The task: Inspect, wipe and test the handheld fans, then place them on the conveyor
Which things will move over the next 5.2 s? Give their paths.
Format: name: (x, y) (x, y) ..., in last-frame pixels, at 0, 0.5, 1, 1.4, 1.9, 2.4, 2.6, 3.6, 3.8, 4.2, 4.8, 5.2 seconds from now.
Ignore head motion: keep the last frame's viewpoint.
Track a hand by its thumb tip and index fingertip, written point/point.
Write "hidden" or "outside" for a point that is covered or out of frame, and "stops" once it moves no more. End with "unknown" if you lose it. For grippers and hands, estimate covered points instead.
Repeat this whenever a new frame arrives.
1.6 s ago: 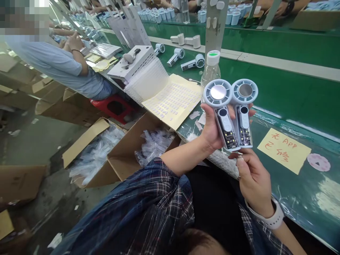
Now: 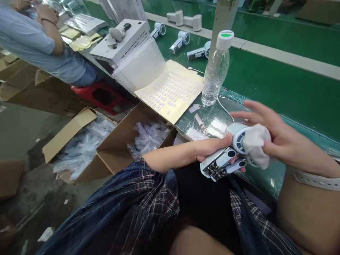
light blue handheld fan: (226, 150) (224, 141) (236, 164) (258, 133) (253, 131) (243, 125) (240, 129) (244, 133) (245, 134) (258, 134) (251, 134) (242, 137)
light blue handheld fan: (234, 167) (237, 153) (269, 153) (299, 152) (281, 148) (274, 150) (272, 152) (274, 147) (274, 149) (282, 151) (293, 156) (293, 158)
whitish wiping cloth: (257, 145) (251, 114) (231, 109) stops
left hand: (227, 130)/(232, 160) (216, 126)/(223, 155) (225, 170)/(227, 148) (267, 162)/(254, 138) (257, 165)/(248, 138) (252, 144)/(238, 131) (250, 143)/(236, 131) unknown
right hand: (243, 140)/(233, 112) (246, 99)/(237, 105) unknown

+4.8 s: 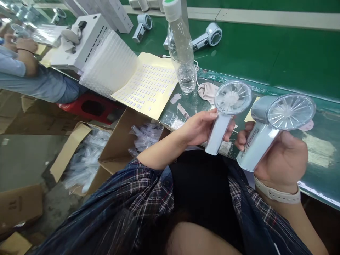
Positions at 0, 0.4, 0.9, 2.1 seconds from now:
light blue handheld fan: (226, 113) (221, 119) (223, 119) (234, 118)
light blue handheld fan: (272, 127) (273, 130) (275, 129) (263, 128)
left hand: (222, 112)/(231, 119) (213, 108)/(248, 130) (213, 110)/(242, 126) (235, 128)/(224, 113)
right hand: (283, 127)/(258, 125) (283, 132)/(265, 129) (279, 131)/(266, 124) (270, 127)/(257, 120)

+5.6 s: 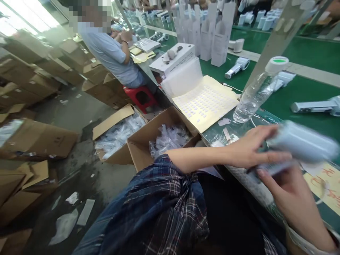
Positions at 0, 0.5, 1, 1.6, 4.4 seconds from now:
light blue handheld fan: (295, 150) (309, 170) (321, 188) (285, 165) hidden
bubble wrap bag: (183, 76) (179, 76) (195, 68) (248, 135) hidden
left hand: (286, 150)/(278, 133) (163, 91)/(160, 89) (196, 73)/(186, 76) (269, 145)/(275, 143) unknown

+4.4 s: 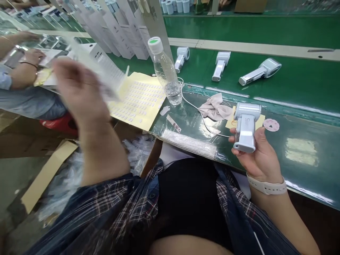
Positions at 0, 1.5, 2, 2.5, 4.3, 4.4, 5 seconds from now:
light blue handheld fan: (246, 125) (235, 146) hidden hidden hidden hidden hidden
light blue handheld fan: (261, 72) (261, 72) (261, 72) (272, 57) (187, 100) (187, 102) (181, 101)
light blue handheld fan: (220, 65) (220, 65) (220, 65) (220, 65) (203, 95) (198, 96) (196, 94)
white charging cable: (201, 115) (201, 115) (201, 115) (201, 115) (196, 142) (196, 142) (205, 145)
right hand: (261, 125)/(240, 124) (227, 162)/(221, 158) unknown

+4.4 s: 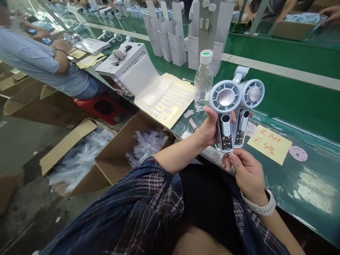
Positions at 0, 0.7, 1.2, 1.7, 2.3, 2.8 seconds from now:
light blue handheld fan: (225, 111) (215, 109) (222, 114) (214, 119) (228, 137) (231, 142)
light blue handheld fan: (247, 110) (238, 107) (242, 109) (230, 121) (240, 151) (242, 156)
whitish wiping cloth: (251, 130) (251, 130) (251, 130) (241, 122) (258, 136) (268, 127)
white charging cable: (219, 151) (230, 156) (231, 153) (216, 110) stops
left hand: (198, 99)/(229, 121) (192, 100)/(221, 117) (193, 98)/(224, 120) (198, 104)/(216, 130) (214, 129)/(228, 154) (218, 129)/(229, 157)
right hand: (228, 151)/(225, 159) (233, 150)/(228, 158) (234, 145)/(228, 156) (248, 121)/(249, 125) (246, 141)/(239, 126) (273, 118)/(248, 110)

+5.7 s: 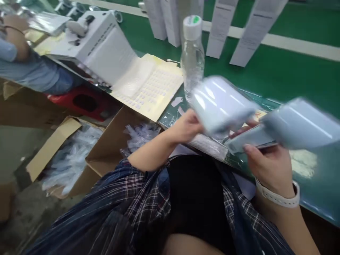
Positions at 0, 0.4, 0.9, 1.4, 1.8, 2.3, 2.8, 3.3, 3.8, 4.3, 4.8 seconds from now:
light blue handheld fan: (219, 110) (223, 109) (225, 113) (221, 114) (220, 114) (216, 112) (216, 111) (214, 111) stops
light blue handheld fan: (287, 129) (274, 126) (261, 126) (257, 128) (252, 128) (250, 128) (252, 128) (248, 129) (247, 131) stops
left hand: (221, 124)/(222, 113) (234, 139)/(228, 116) (228, 139)/(224, 120) (226, 134)/(221, 121) (223, 130)/(217, 121) (222, 127)/(216, 118) (223, 134)/(214, 118) (219, 132)/(213, 117) (218, 133)/(212, 119) (218, 133)/(213, 118) (213, 117)/(215, 117)
right hand: (239, 141)/(238, 126) (254, 141)/(252, 135) (244, 140)/(245, 134) (246, 140)/(242, 134) (242, 138)/(239, 134) (242, 137)/(237, 134) (256, 132)/(236, 134) (250, 136)/(233, 132) (250, 134)/(231, 133) (251, 136)/(232, 133) (250, 138)/(233, 132)

